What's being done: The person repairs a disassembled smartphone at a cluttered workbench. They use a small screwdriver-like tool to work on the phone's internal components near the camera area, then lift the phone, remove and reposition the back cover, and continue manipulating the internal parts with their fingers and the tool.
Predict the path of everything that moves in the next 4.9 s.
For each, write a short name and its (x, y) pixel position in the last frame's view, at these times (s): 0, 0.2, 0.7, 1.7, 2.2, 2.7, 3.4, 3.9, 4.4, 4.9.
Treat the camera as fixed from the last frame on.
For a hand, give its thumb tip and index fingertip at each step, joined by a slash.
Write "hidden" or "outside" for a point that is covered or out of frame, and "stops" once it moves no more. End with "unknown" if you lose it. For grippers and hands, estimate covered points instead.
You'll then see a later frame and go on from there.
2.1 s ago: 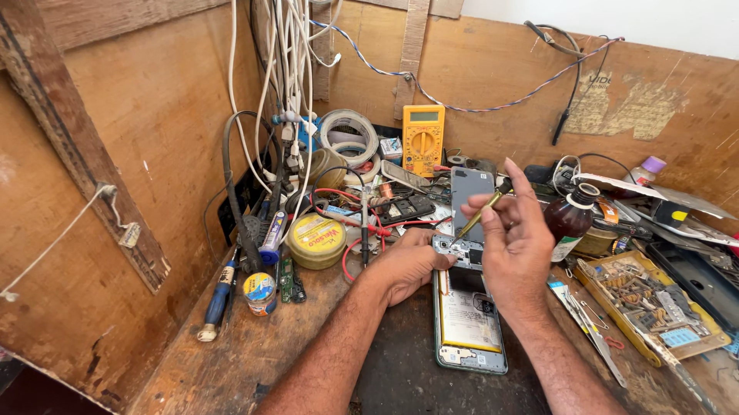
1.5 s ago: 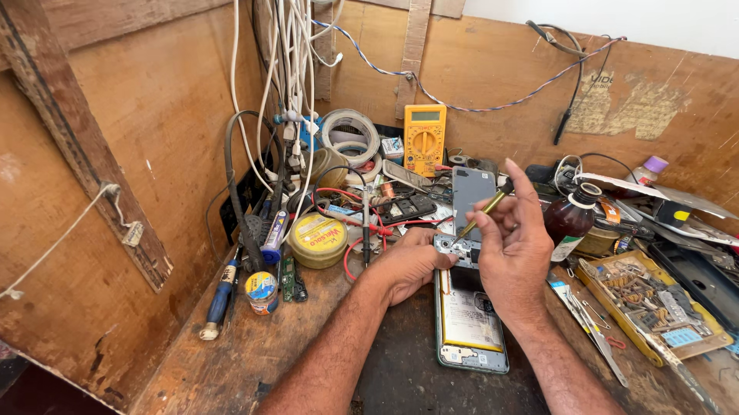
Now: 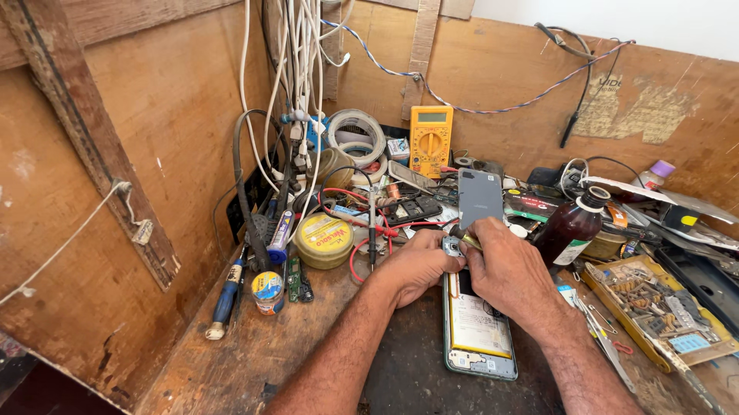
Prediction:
small yellow-green screwdriver: (469, 240) (466, 241) (468, 240) (492, 238) (476, 249) (466, 246) (520, 206) (510, 218) (496, 223) (488, 217)
right hand: (468, 250)/(477, 240) (472, 253)/(476, 239) (474, 251)/(478, 241) (475, 241)/(486, 237) (475, 255)/(479, 247) (474, 257)/(476, 238) (514, 205)/(506, 195) (503, 218)/(533, 188) (494, 221)/(527, 183) (478, 219)/(506, 173)

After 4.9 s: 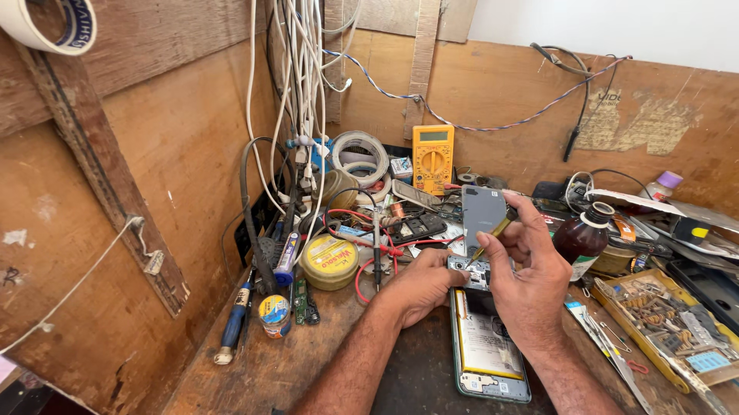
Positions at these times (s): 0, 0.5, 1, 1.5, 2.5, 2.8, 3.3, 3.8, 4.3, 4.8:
opened green smartphone: (486, 331) (487, 331) (487, 331) (487, 330) (483, 326) (482, 326) (482, 325) (482, 324) (478, 306) (480, 304)
small yellow-green screwdriver: (492, 235) (493, 233) (495, 235) (514, 238) (554, 261) (560, 267) (568, 263) (567, 256) (560, 257) (531, 267)
left hand: (469, 275)/(474, 265) (471, 276)/(476, 265) (469, 276)/(473, 264) (468, 274)/(475, 265) (468, 274)/(477, 265) (466, 276)/(475, 266) (466, 274)/(478, 263) (463, 264)/(476, 261) (452, 238)/(468, 236) (451, 232)/(473, 232)
right hand: (482, 236)/(508, 191) (487, 234)/(511, 185) (500, 236)/(519, 190) (517, 234)/(542, 194) (534, 274)/(540, 263) (545, 269)/(543, 262) (553, 259)/(550, 259) (550, 259)/(548, 262) (546, 265)/(541, 255) (518, 270)/(502, 277)

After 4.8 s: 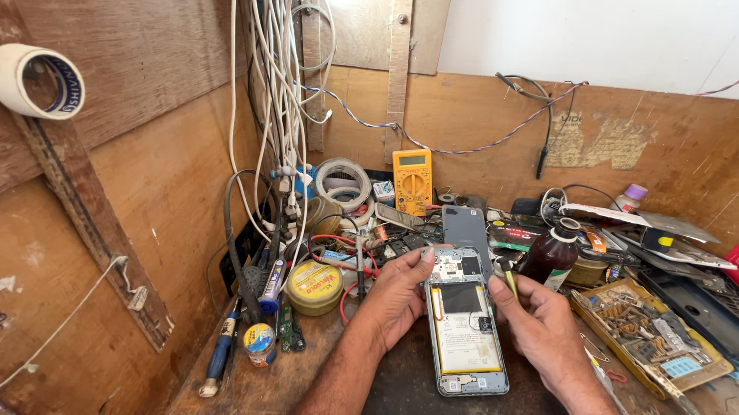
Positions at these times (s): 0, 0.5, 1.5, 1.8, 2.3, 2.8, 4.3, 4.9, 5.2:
opened green smartphone: (464, 322) (466, 323) (473, 311) (486, 306) (483, 304) (471, 300) (481, 269) (444, 289) (442, 288)
small yellow-green screwdriver: (510, 282) (502, 286) (514, 282) (520, 282) (528, 282) (548, 270) hidden (522, 330) (522, 330)
left hand: (432, 252)/(454, 251) (426, 248)/(455, 253) (423, 244)/(467, 255) (438, 250)/(471, 255) (460, 271)/(475, 258) (454, 291)/(460, 261) (399, 233)/(470, 275) (447, 251)/(427, 239) (441, 249)/(407, 235)
right hand: (498, 286)/(484, 293) (489, 290)/(475, 295) (502, 283)/(485, 294) (510, 280)/(499, 294) (514, 277)/(501, 292) (543, 268)/(526, 277) (516, 292)/(520, 276) (452, 299)/(464, 297) (508, 323)/(489, 307)

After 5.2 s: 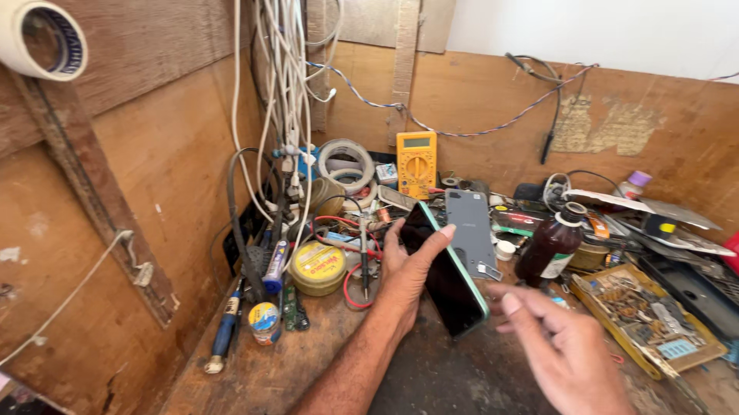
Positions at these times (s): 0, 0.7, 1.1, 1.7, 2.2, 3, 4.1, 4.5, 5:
left hand: (445, 232)/(409, 218) (456, 233)/(417, 203) (461, 235)/(423, 201) (470, 240)/(426, 198) (472, 239)/(428, 195) (465, 237)/(422, 203) (418, 212)/(416, 208) (419, 212)/(415, 207) (431, 215)/(427, 208)
right hand: (510, 306)/(492, 290) (496, 324)/(492, 309) (499, 326)/(493, 315) (494, 324)/(496, 308) (496, 321)/(500, 306) (486, 299)/(486, 268) (450, 227)/(443, 208) (442, 215)/(431, 192) (452, 204)/(438, 196)

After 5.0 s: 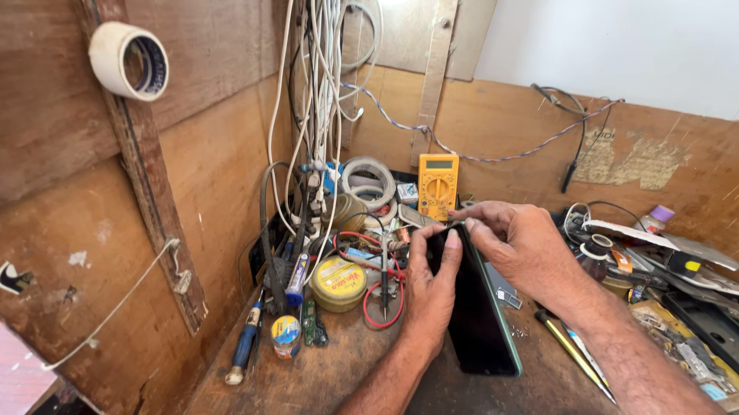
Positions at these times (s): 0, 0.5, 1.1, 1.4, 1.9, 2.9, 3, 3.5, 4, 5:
opened green smartphone: (476, 302) (477, 293) (492, 271) (486, 272) (501, 239) (451, 270) (453, 268) (450, 262) stops
left hand: (454, 239)/(449, 231) (514, 272)/(458, 216) (513, 301)/(475, 220) (512, 305)/(467, 229) (427, 222)/(446, 214) (464, 252)/(472, 257) (460, 253)/(468, 254) (457, 254)/(459, 252) (454, 250)/(459, 257) (455, 254)/(459, 260)
right hand: (475, 229)/(460, 220) (501, 238)/(491, 218) (537, 277)/(530, 252) (500, 298)/(511, 257) (516, 234)/(515, 213) (604, 323)/(607, 323) (611, 349)/(628, 360) (604, 391)/(631, 401) (596, 374)/(618, 388) (611, 373)/(621, 373)

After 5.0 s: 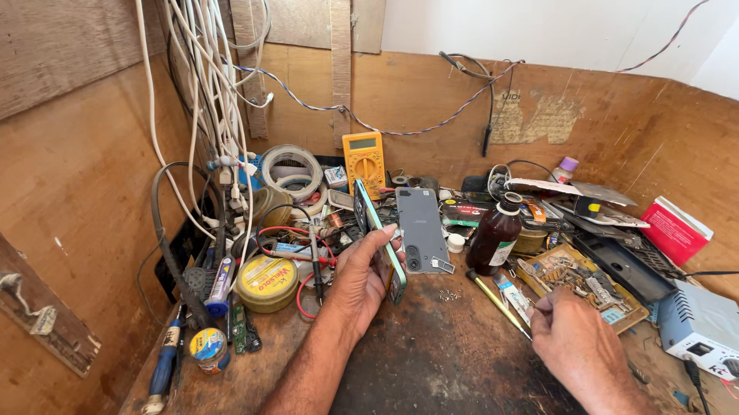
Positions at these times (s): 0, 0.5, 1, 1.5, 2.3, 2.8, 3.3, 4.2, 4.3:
opened green smartphone: (380, 240) (382, 240) (383, 240) (383, 238) (375, 238) (376, 237) (375, 235) (366, 236) (363, 235)
thin metal blade with blue, white and yellow label: (515, 300) (515, 300) (515, 300) (515, 300) (517, 297) (538, 300) (534, 286) (426, 241) (399, 237)
left hand: (385, 231)/(391, 237) (388, 232)/(392, 237) (391, 235)/(392, 237) (388, 232)/(391, 235) (375, 222)/(386, 228) (378, 223)/(387, 229) (374, 223)/(384, 228) (357, 211)/(377, 230) (354, 211)/(373, 229)
right hand: (538, 315)/(547, 313) (497, 298)/(509, 302) (504, 300)/(510, 306) (565, 282)/(567, 282) (536, 318)/(553, 319) (571, 300)/(566, 290) (588, 276)/(576, 271) (458, 258)/(447, 245) (431, 256)/(420, 240)

